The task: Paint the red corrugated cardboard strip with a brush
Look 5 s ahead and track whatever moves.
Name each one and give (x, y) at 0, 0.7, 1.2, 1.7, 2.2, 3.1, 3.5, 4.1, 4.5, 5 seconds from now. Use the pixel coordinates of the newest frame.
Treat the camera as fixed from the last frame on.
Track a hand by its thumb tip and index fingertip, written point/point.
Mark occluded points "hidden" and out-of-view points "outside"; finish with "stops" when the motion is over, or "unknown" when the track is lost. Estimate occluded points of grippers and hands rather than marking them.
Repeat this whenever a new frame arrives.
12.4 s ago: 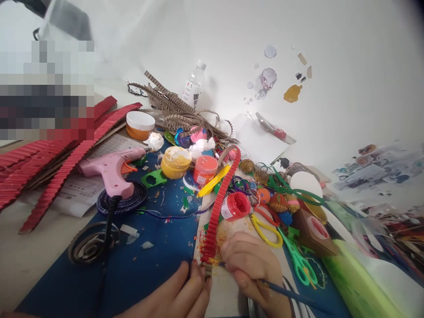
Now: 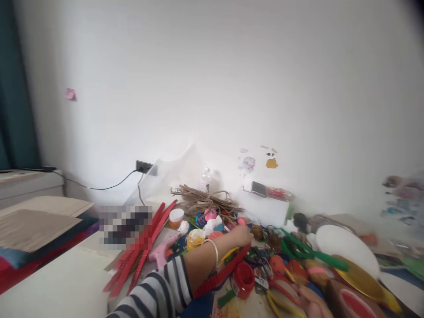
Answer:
red corrugated cardboard strip: hidden hidden hidden (223, 242) (219, 229) (149, 258) (152, 260) (176, 270) (174, 272) (172, 279)
blue paintbrush: hidden outside outside outside (301, 274) (214, 234) (217, 229) (236, 222) (224, 249) (259, 235)

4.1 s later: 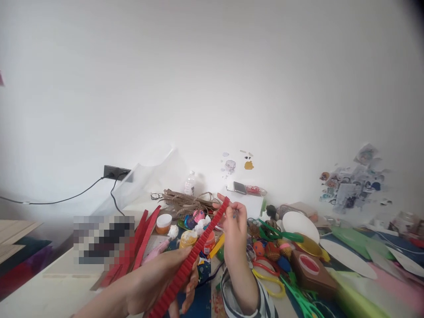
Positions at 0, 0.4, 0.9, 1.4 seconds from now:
blue paintbrush: (235, 215) (229, 235) (254, 220) (256, 192)
left hand: (198, 244)/(193, 287) (198, 243)/(193, 282) (199, 245)/(193, 286) (202, 236)/(200, 270)
right hand: (229, 204)/(230, 210) (228, 222)/(230, 224) (243, 214)/(247, 219) (241, 197)/(251, 201)

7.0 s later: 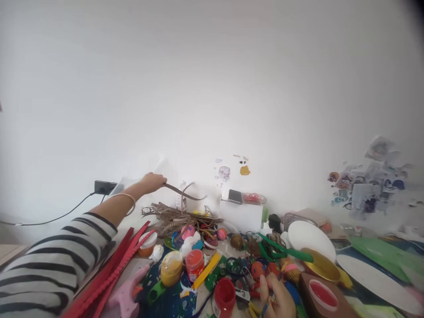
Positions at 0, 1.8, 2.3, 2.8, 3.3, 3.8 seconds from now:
blue paintbrush: (267, 303) outside outside outside outside outside
brown corrugated cardboard strip: (180, 192) outside outside outside outside outside
left hand: (169, 186)/(168, 180) outside unknown
right hand: (263, 277)/(262, 295) outside unknown

